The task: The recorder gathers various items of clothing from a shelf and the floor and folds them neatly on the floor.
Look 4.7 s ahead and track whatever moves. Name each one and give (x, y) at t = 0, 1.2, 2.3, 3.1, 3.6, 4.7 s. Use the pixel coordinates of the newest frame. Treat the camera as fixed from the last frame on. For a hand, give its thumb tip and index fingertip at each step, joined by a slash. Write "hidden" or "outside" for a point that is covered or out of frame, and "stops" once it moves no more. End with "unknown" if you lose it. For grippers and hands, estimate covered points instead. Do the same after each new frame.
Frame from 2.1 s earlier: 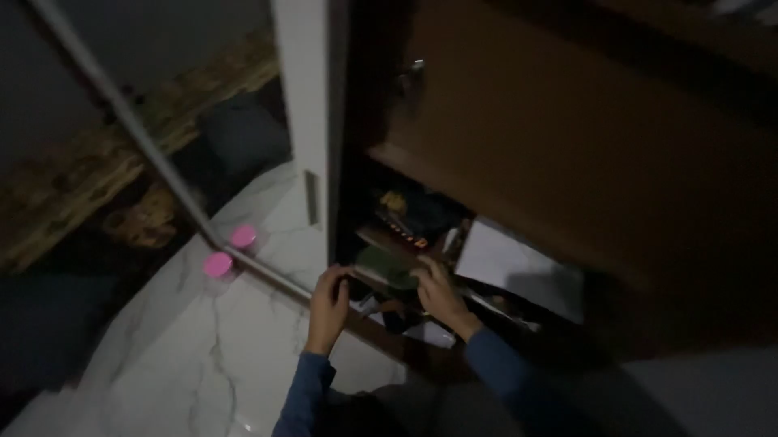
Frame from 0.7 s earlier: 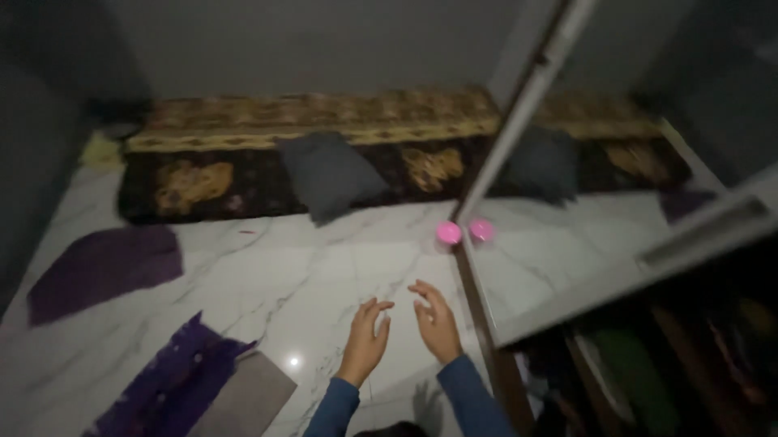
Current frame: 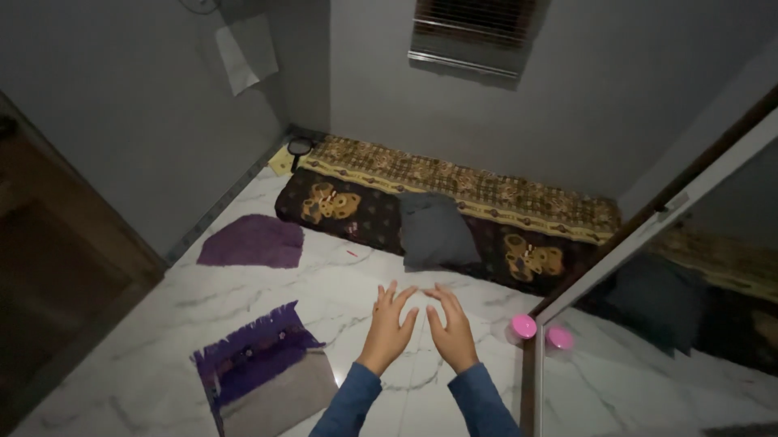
black and yellow jersey: outside outside outside outside (584, 428) (395, 219)
stack of folded shirts with blue jersey: outside outside outside outside (484, 406) (357, 255)
left hand: (415, 311)/(414, 290) (605, 401)/(622, 387) outside outside (589, 382)/(597, 417) (327, 223)/(349, 235)
right hand: (430, 308)/(428, 292) (634, 408)/(644, 396) outside outside outside (389, 271)/(400, 262)

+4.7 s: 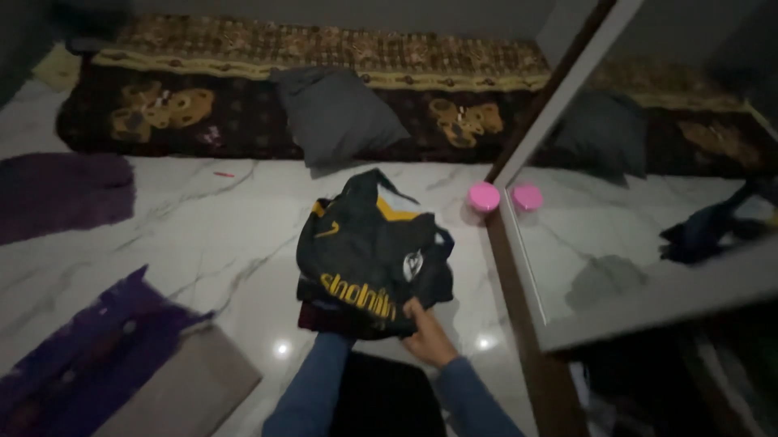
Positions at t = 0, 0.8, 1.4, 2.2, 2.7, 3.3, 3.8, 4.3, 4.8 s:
black and yellow jersey: (371, 255) (347, 189) (344, 215) (348, 205) (344, 194) (302, 249) (290, 269) (281, 267) (257, 269)
stack of folded shirts with blue jersey: (346, 322) (341, 243) (344, 262) (344, 262) (337, 248) (312, 292) (275, 235) stops
left hand: (288, 310)/(323, 304) (305, 234)/(326, 227) (341, 271)/(345, 276) (318, 279)/(318, 283) (323, 250)/(316, 256) (293, 326)/(298, 327) (264, 321)/(267, 317) (276, 292)/(268, 294) (257, 274)/(262, 273)
right hand: (400, 335)/(408, 318) (385, 246)/(379, 240) (403, 266)/(394, 255) (382, 267)/(383, 254) (371, 258)/(370, 232) (345, 258)/(350, 253) (326, 248)/(329, 236) (307, 318)/(296, 311) (299, 320)/(285, 270)

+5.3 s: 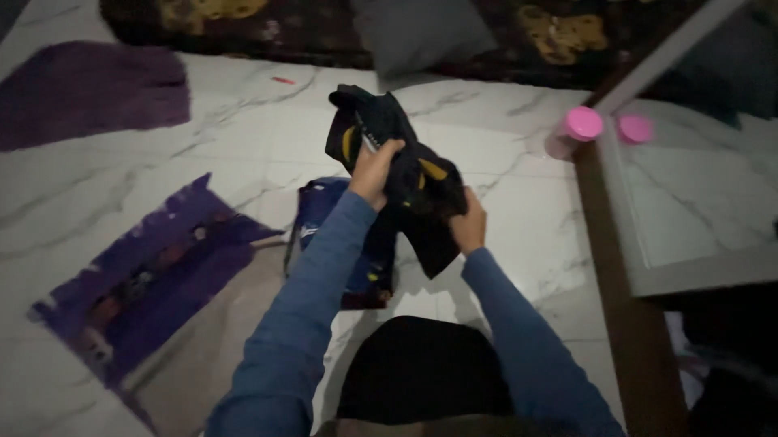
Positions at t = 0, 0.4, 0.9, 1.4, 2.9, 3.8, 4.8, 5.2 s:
black and yellow jersey: (401, 170) (502, 153) (426, 223) (446, 204) (446, 204) (446, 204) (454, 129) (424, 116)
stack of folded shirts with blue jersey: (343, 240) (343, 240) (343, 240) (291, 232) (313, 209) (185, 185) stops
purple and beige prayer mat: (170, 303) (170, 303) (170, 303) (170, 303) (132, 352) (174, 313) (45, 282) outside
left hand: (398, 143)/(394, 127) (457, 118)/(459, 112) (303, 241)/(301, 232) (254, 262)/(244, 258) (227, 375)/(179, 337) (243, 319)/(229, 297) (325, 235)/(312, 224) (356, 236)/(299, 235)
right hand: (457, 211)/(458, 188) (543, 197)/(556, 174) (422, 303)/(412, 280) (356, 291)/(346, 283) (372, 236)/(396, 204) (386, 261)/(384, 232) (424, 227)/(421, 214) (402, 234)/(425, 207)

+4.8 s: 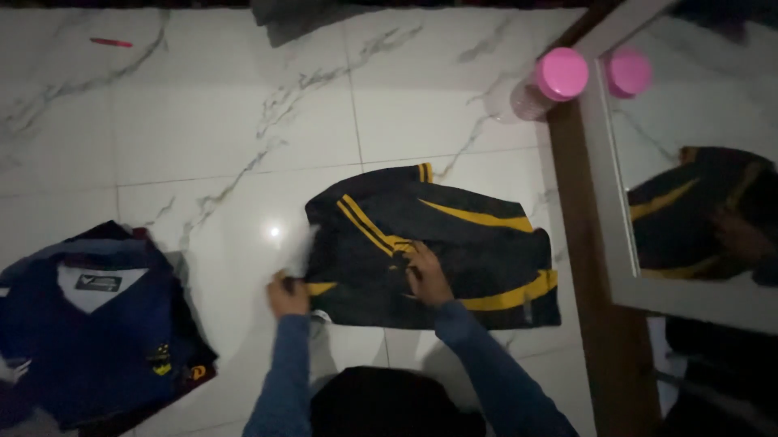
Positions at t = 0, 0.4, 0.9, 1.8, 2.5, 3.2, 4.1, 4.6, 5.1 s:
black and yellow jersey: (428, 252) (390, 203) (376, 174) (374, 202) (376, 296) (477, 421) (421, 401) (492, 281) (482, 162)
left hand: (298, 278)/(282, 266) (334, 276)/(268, 279) (297, 280)/(260, 273) (333, 265)/(261, 245) (249, 272)/(243, 267) (231, 262)/(216, 244) (226, 285)/(187, 261) (353, 189)/(345, 167) (283, 133)/(274, 120)
right hand: (410, 269)/(406, 254) (385, 276)/(410, 241) (388, 267)/(402, 239) (378, 293)/(409, 236) (417, 330)/(420, 318) (484, 359)/(503, 343) (514, 338)/(533, 328) (486, 229)/(488, 199) (512, 188)/(521, 181)

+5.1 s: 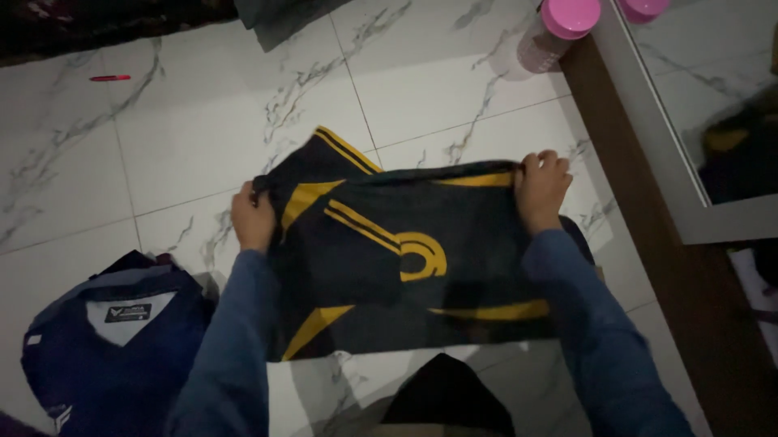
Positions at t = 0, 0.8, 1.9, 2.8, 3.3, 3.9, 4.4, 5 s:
black and yellow jersey: (411, 252) (404, 252) (407, 265) (410, 282) (409, 273) (392, 270) (401, 252) (381, 250)
left hand: (266, 191)/(255, 181) (298, 282)/(280, 249) (420, 313)/(407, 250) (406, 251)/(394, 228) (284, 149)/(273, 145) (271, 311)/(247, 287) (267, 315)/(259, 306) (263, 328)/(242, 307)
right hand: (518, 171)/(526, 162) (564, 269)/(574, 260) (566, 212)/(564, 205) (445, 250)/(464, 214) (447, 241)/(466, 205) (431, 231)/(447, 197) (358, 255)/(369, 240) (466, 265)/(466, 247)

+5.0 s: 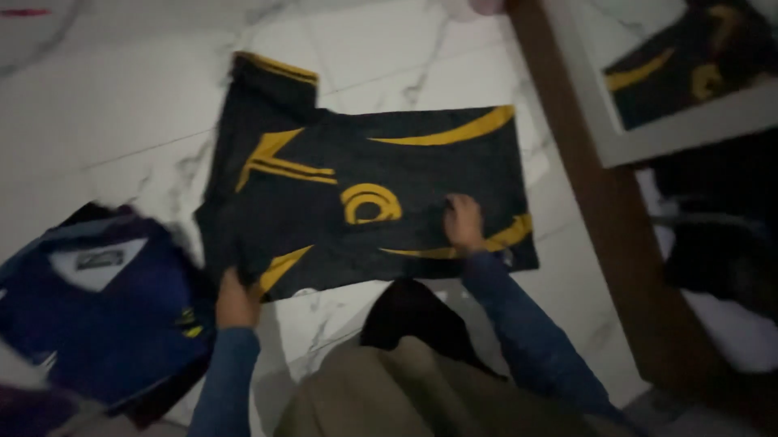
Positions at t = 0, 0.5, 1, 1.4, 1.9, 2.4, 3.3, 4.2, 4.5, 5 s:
black and yellow jersey: (367, 200) (372, 199) (356, 205) (352, 188) (365, 187) (361, 195) (360, 214) (349, 223) (351, 229) (335, 234)
left hand: (256, 283)/(234, 264) (261, 285)/(235, 264) (248, 309)/(227, 276) (313, 266)/(280, 238) (255, 224)/(289, 231) (265, 248)/(244, 222) (231, 169)/(207, 160) (198, 197)/(182, 187) (211, 235)/(195, 217) (197, 254)/(187, 238)
right hand: (448, 211)/(447, 193) (527, 236)/(540, 231) (509, 195)/(515, 180) (303, 194)/(316, 177) (326, 253)/(316, 253) (329, 257)/(324, 254) (423, 132)/(409, 101) (472, 158)/(466, 137) (486, 199)/(483, 186) (490, 200)/(488, 192)

